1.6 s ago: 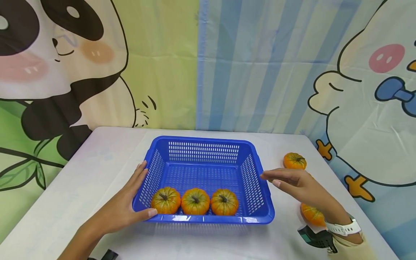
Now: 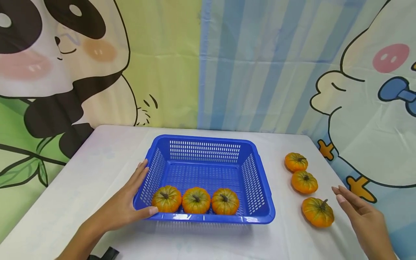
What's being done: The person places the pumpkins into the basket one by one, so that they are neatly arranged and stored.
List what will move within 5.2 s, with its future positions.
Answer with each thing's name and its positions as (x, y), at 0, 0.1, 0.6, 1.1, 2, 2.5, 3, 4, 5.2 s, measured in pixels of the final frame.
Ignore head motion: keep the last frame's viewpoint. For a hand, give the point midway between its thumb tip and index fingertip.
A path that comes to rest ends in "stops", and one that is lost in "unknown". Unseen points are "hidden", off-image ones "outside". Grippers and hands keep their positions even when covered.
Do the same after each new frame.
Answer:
small orange pumpkin: (318, 212) (318, 212) (318, 212) (316, 214) (304, 199) (291, 188) (286, 180) (264, 166) (241, 153)
right hand: (340, 191) (343, 192) (328, 200) (321, 204) (308, 190) (295, 180) (291, 170) (268, 159) (243, 144)

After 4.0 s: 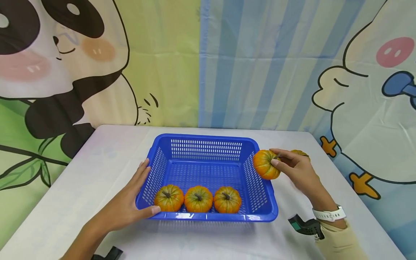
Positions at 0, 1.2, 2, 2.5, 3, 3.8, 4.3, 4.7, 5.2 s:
small orange pumpkin: (266, 165) (243, 151) (215, 147) (199, 154) (186, 161) (172, 173) (175, 172) (178, 175) (174, 174)
right hand: (270, 157) (245, 142) (215, 138) (197, 147) (184, 154) (167, 166) (171, 166) (173, 170) (171, 171)

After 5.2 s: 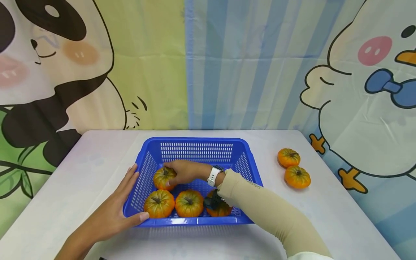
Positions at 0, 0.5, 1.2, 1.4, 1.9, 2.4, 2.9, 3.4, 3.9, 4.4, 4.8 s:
right hand: (162, 175) (161, 173) (162, 158) (179, 150) (216, 153) (236, 156) (254, 160) (284, 163) (300, 159) (306, 162) (304, 166)

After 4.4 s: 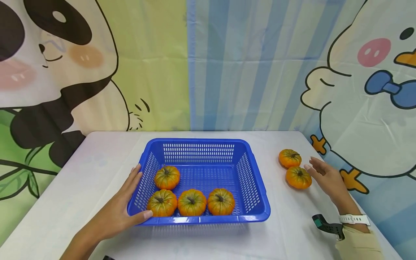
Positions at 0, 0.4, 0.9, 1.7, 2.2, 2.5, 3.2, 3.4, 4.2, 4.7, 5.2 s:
small orange pumpkin: (298, 178) (298, 178) (298, 178) (298, 174) (296, 167) (289, 162) (270, 152) (263, 148) (233, 139) (216, 146) (202, 155)
right hand: (307, 162) (305, 166) (298, 169) (301, 165) (297, 159) (290, 155) (270, 144) (264, 141) (232, 132) (212, 141) (195, 150)

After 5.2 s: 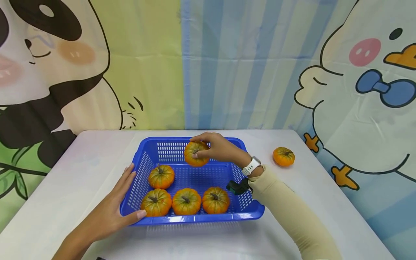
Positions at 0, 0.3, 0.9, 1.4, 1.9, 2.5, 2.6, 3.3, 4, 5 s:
small orange pumpkin: (197, 154) (191, 163) (186, 172) (187, 177) stops
right hand: (189, 149) (182, 159) (180, 168) (183, 172) (181, 175) (181, 169) (181, 165) (190, 145) (218, 137) (277, 135)

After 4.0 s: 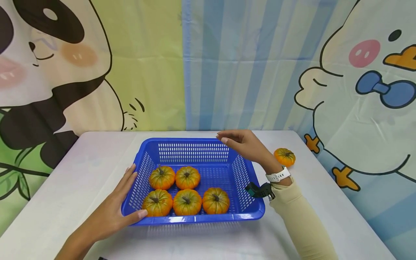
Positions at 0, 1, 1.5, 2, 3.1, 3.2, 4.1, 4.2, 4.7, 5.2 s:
small orange pumpkin: (284, 157) (284, 157) (284, 157) (284, 157) (276, 156) (275, 155) (256, 144) (252, 144) (231, 151) (222, 160)
right hand: (218, 138) (277, 136) (294, 138) (292, 149) (282, 150) (281, 150) (260, 136) (255, 136) (231, 144) (221, 154)

